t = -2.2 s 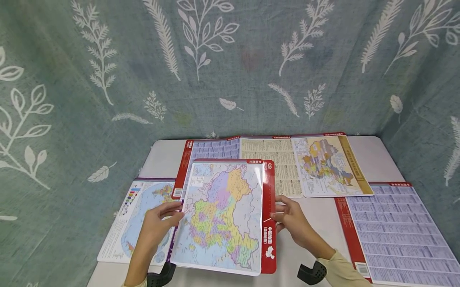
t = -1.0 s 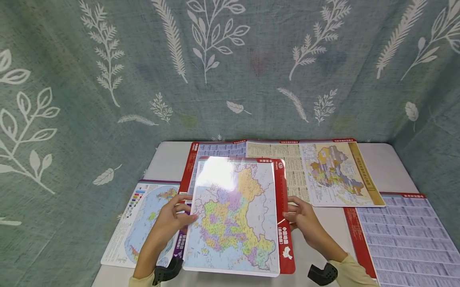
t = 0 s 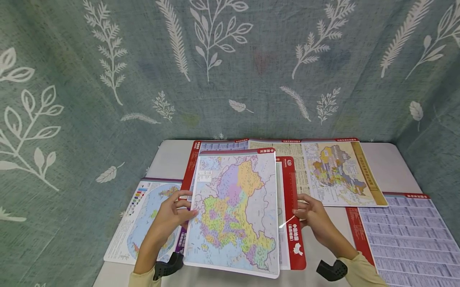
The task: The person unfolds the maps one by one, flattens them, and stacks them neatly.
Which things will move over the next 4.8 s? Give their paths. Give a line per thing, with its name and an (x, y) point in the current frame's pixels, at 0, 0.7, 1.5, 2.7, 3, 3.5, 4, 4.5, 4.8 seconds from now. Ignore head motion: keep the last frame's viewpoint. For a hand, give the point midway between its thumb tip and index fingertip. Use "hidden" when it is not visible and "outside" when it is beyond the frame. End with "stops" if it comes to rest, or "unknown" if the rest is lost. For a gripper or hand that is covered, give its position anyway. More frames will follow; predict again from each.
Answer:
red-edged folding China map: (244, 213) (247, 210) (247, 209) (250, 209) (251, 209) (252, 209) (254, 206) stops
left hand: (188, 201) (186, 201) (184, 201) (181, 202) stops
right hand: (283, 203) (291, 202) (295, 202) (304, 203) (306, 203) (308, 205) (313, 204) (314, 204) (317, 204)

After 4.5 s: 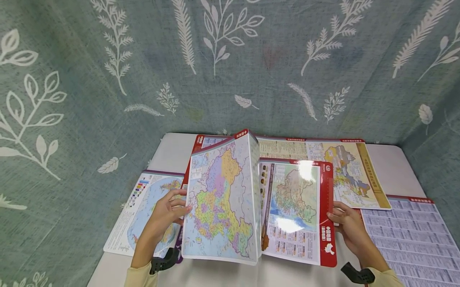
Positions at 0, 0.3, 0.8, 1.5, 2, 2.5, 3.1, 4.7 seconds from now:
red-edged folding China map: (257, 203) (257, 203) (256, 202) (253, 202) (251, 200) (253, 196) (259, 186) (277, 152)
left hand: (181, 198) (182, 198) (181, 199) (180, 201) (178, 202) (176, 201) (174, 190) (178, 145)
right hand: (318, 204) (321, 204) (325, 206) (325, 209) (331, 209) (344, 205) (361, 191) (388, 152)

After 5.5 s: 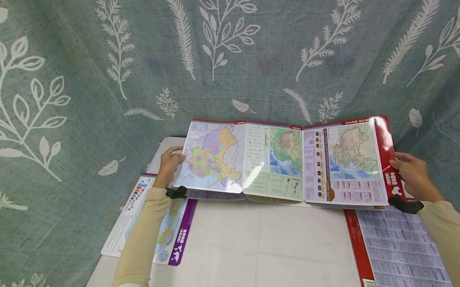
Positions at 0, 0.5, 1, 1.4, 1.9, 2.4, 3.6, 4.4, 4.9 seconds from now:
red-edged folding China map: (275, 161) (275, 166) (275, 171) stops
left hand: (176, 151) (179, 154) (181, 155) (185, 161) (185, 170) (186, 171) (192, 171) (189, 174) (178, 175)
right hand: (377, 154) (378, 156) (374, 168) (372, 178) (367, 185) (365, 190) (348, 190) (320, 190) (306, 193)

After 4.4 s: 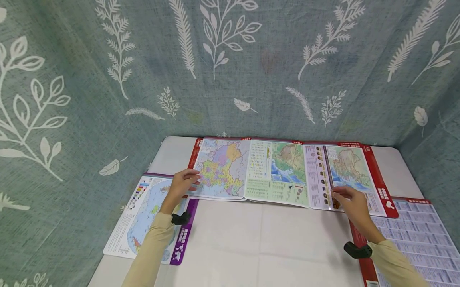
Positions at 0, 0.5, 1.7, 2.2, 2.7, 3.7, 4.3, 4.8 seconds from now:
purple-edged folding world map: (154, 217) (154, 217) (154, 217) (154, 217) (154, 217) (158, 219) (163, 225) (162, 233)
left hand: (190, 174) (179, 175) (149, 185) (134, 186) (124, 192) (127, 202) (127, 210) (127, 217)
right hand: (323, 190) (308, 193) (269, 198) (253, 201) (233, 204) (192, 221) (197, 223) (190, 236)

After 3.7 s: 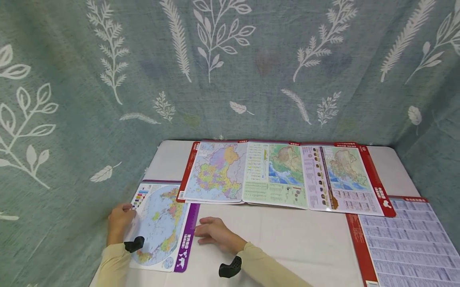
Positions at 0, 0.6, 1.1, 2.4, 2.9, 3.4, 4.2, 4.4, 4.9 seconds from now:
purple-edged folding world map: (155, 225) (160, 230) (160, 239) (178, 234) (183, 229) (189, 228) (200, 221) stops
left hand: (124, 209) (124, 216) (124, 224) (134, 212) (138, 206) (146, 204) (153, 201) (153, 202) (149, 201)
right hand: (190, 226) (195, 228) (188, 241) (204, 237) (211, 234) (216, 229) (233, 217) (236, 217) (243, 217)

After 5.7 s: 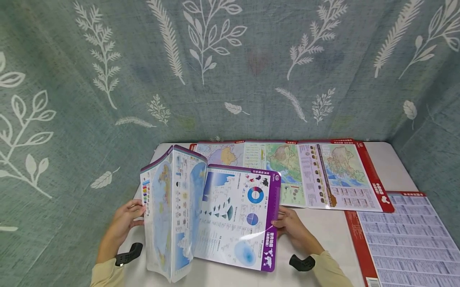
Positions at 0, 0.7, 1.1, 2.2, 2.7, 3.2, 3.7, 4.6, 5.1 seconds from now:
purple-edged folding world map: (198, 215) (196, 208) (196, 202) (204, 200) (211, 199) (220, 199) (231, 196) (247, 181) (256, 165)
left hand: (138, 205) (133, 206) (131, 205) (133, 204) (134, 204) (132, 203) (134, 201) (146, 178) (158, 164)
right hand: (262, 214) (277, 209) (289, 204) (308, 198) (315, 193) (329, 187) (342, 182) (365, 168) (372, 157)

